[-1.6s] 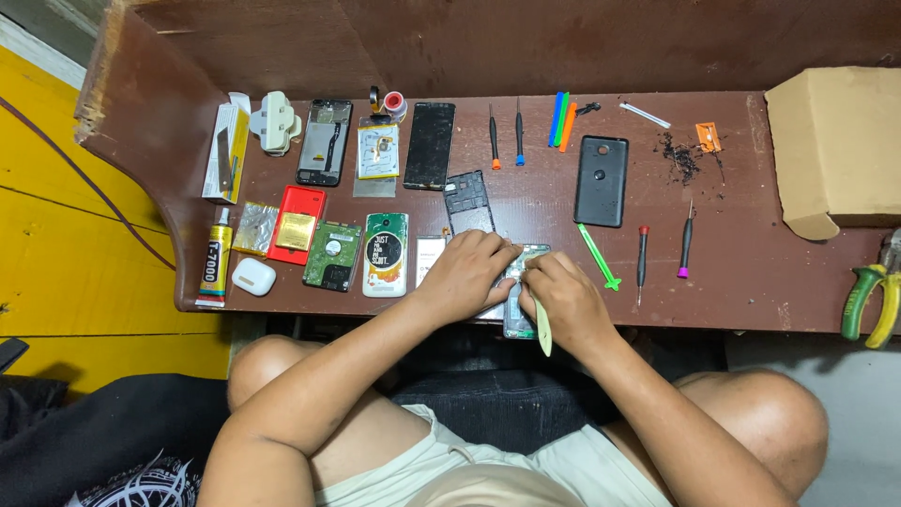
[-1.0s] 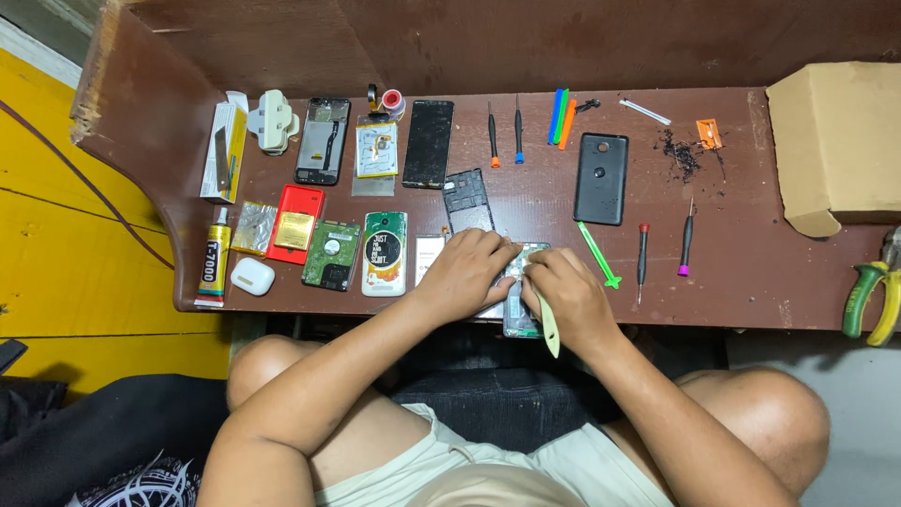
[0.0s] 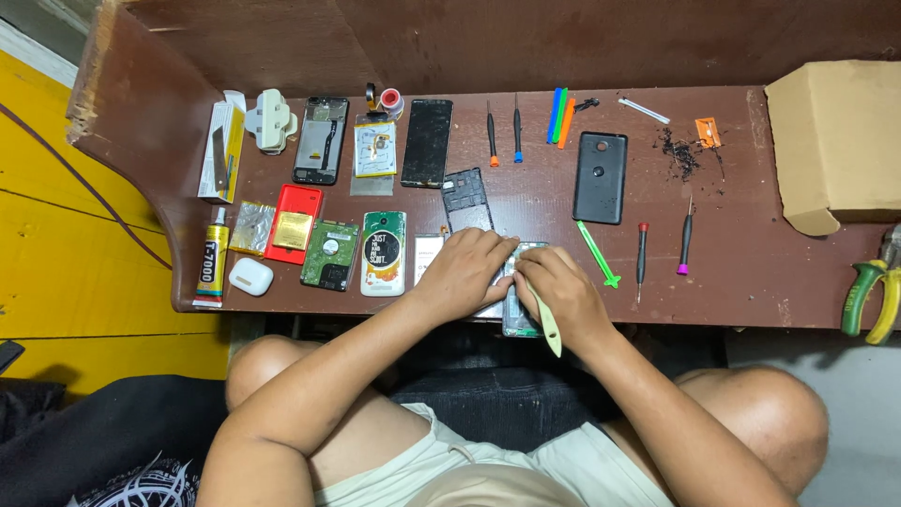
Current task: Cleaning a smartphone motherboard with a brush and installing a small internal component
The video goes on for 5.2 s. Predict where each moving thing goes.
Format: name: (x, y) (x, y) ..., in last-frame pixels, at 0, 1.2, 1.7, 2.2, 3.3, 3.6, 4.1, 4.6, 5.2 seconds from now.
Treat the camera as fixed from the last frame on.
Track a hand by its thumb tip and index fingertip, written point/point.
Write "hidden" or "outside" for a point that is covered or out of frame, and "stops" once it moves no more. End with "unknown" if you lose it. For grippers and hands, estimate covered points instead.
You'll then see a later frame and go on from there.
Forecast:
pale green cleaning brush: (543, 314) (545, 308) (547, 302) (547, 296) (570, 270) (550, 279) (545, 285) (539, 291) (536, 307)
right hand: (516, 273)/(516, 271) (519, 269)/(517, 270) (528, 275)/(520, 269) (529, 264)/(519, 265) (547, 246)/(538, 246) (535, 254)/(526, 254) (528, 257)/(517, 257) (520, 263)/(509, 258) (514, 274)/(506, 270)

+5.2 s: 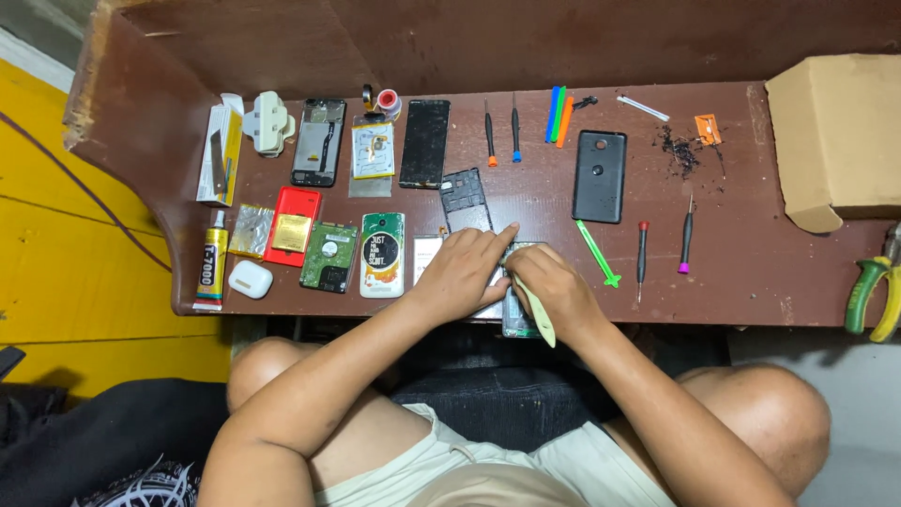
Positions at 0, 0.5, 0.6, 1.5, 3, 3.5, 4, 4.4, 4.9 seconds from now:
right hand: (512, 274)/(504, 270) (516, 276)/(508, 274) (519, 275)/(510, 274) (526, 273)/(518, 273) (519, 272)/(511, 271) (521, 273)/(511, 273) (524, 273)/(514, 274) (524, 273)/(515, 274) (528, 263)/(518, 263)

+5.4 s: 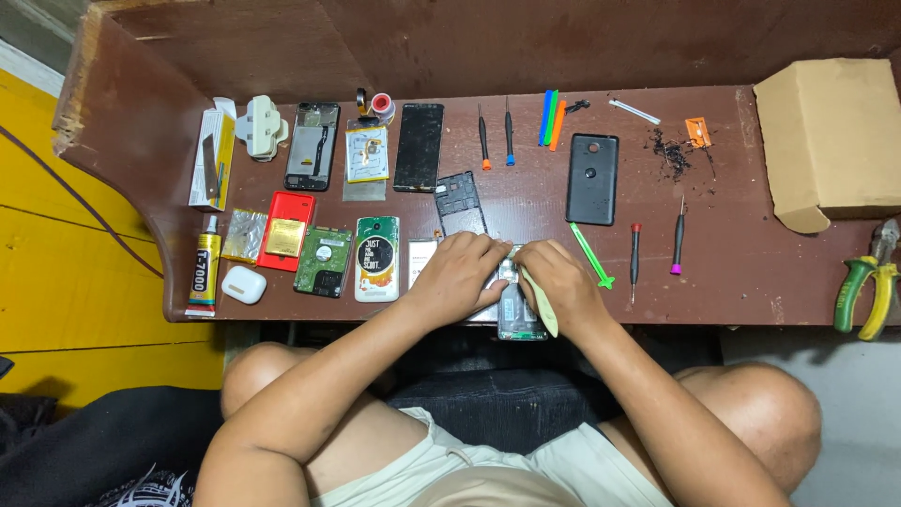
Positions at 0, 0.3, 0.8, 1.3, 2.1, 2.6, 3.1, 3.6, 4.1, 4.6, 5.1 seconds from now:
pale green cleaning brush: (539, 296) (539, 298) (538, 296) (538, 297) (538, 303) (541, 304) (572, 251) (546, 274) (543, 284) (532, 298) (516, 304)
left hand: (507, 283)/(507, 248) (507, 283)/(506, 249) (508, 283)/(506, 248) (508, 284)/(507, 249) (507, 284)/(507, 249) (508, 283)/(507, 249) (506, 282)/(509, 229) stops
right hand: (523, 266)/(514, 264) (522, 266)/(513, 264) (522, 266)/(514, 264) (523, 270)/(514, 267) (523, 271)/(513, 270) (522, 273)/(513, 273) (545, 237)/(544, 234) (532, 255)/(525, 255) (528, 260)/(523, 259) (519, 278)/(514, 272) (504, 279)/(507, 281)

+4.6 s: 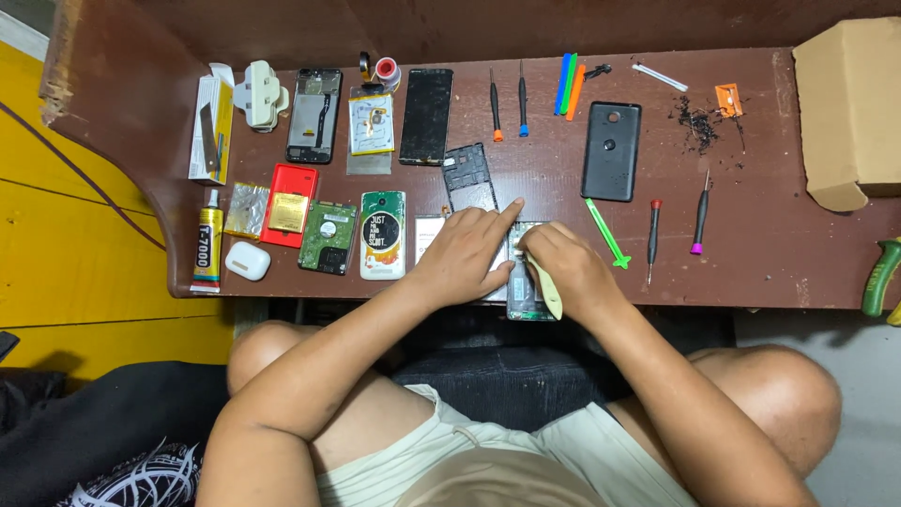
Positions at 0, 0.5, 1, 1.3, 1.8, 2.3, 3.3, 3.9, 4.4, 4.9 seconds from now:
pale green cleaning brush: (542, 279) (525, 284) (534, 278) (530, 285) (543, 286) (548, 285) (557, 261) (590, 231) (580, 256) (562, 268)
right hand: (529, 257)/(524, 251) (514, 259)/(516, 261) (522, 265)/(523, 262) (523, 266)/(522, 264) (533, 262)/(533, 264) (533, 262)/(533, 264) (564, 253)/(549, 243) (576, 240)/(574, 233) (556, 247)/(549, 240) (542, 266)/(536, 254)

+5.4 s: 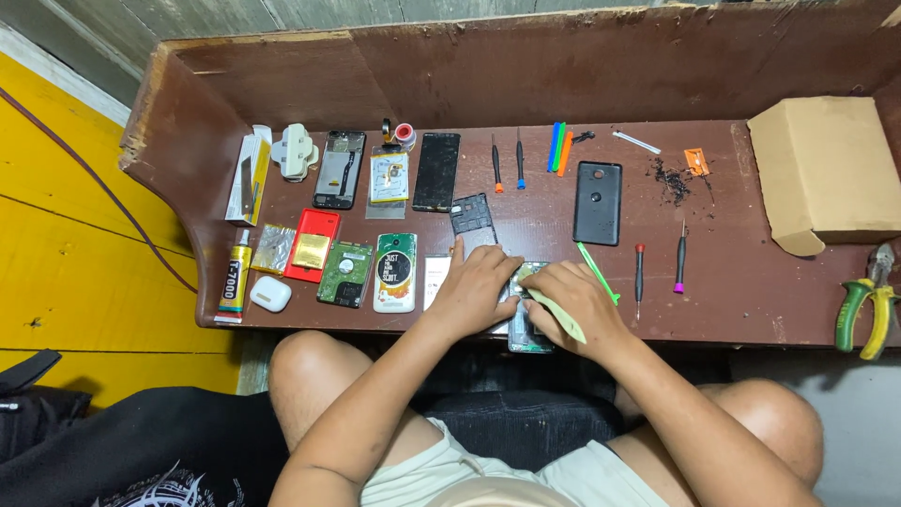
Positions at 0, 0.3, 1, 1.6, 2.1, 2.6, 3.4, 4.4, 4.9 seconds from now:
pale green cleaning brush: (550, 308) (565, 299) (575, 299) (576, 297) (574, 298) (578, 299) (587, 293) (578, 277) (580, 272)
left hand: (515, 302)/(519, 262) (513, 301)/(520, 257) (547, 330)/(546, 281) (541, 308)/(536, 292) (536, 301)/(533, 292) (534, 316)/(531, 319) (522, 297)/(510, 321) (501, 273)/(490, 295) (500, 270)/(499, 288)
right hand: (529, 300)/(523, 286) (543, 285)/(531, 256) (555, 280)/(539, 258) (550, 275)/(542, 265) (538, 288)/(556, 307) (540, 306)/(547, 309) (547, 294)/(548, 297) (572, 272)/(578, 285) (578, 266)/(581, 278)

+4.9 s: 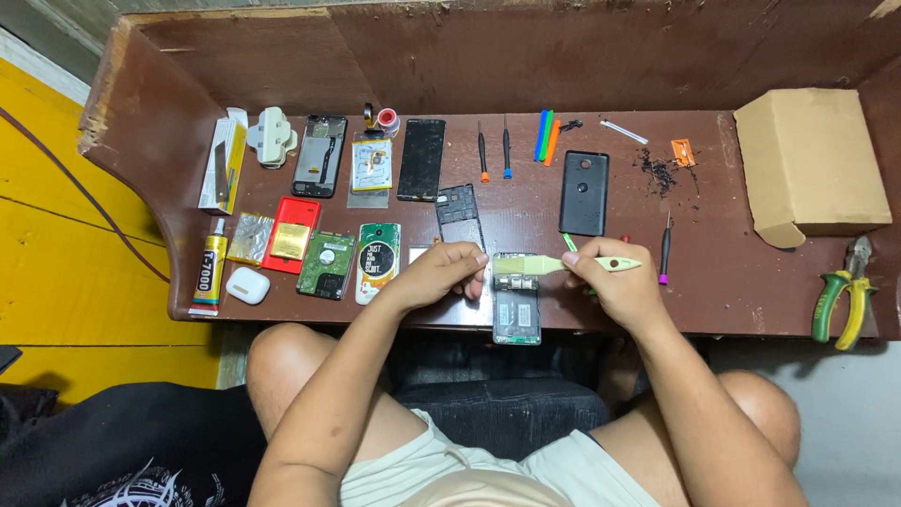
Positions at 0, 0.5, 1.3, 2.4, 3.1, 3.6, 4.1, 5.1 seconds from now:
pale green cleaning brush: (566, 263) (569, 261) (571, 261) (586, 256) (579, 259) (565, 269) (568, 266) (538, 293)
left hand: (485, 262)/(484, 279) (484, 267)/(487, 262) (478, 263)/(482, 259) (455, 247)/(455, 246) (477, 221)/(479, 185) (478, 254)/(485, 246) (487, 253)/(484, 251) (665, 162)/(662, 159)
right hand: (564, 258)/(566, 270) (567, 253)/(571, 266) (569, 253)/(573, 266) (586, 246)/(588, 261) (581, 251)/(586, 267) (567, 264)/(571, 275) (568, 260)/(575, 274) (532, 290)/(550, 298)

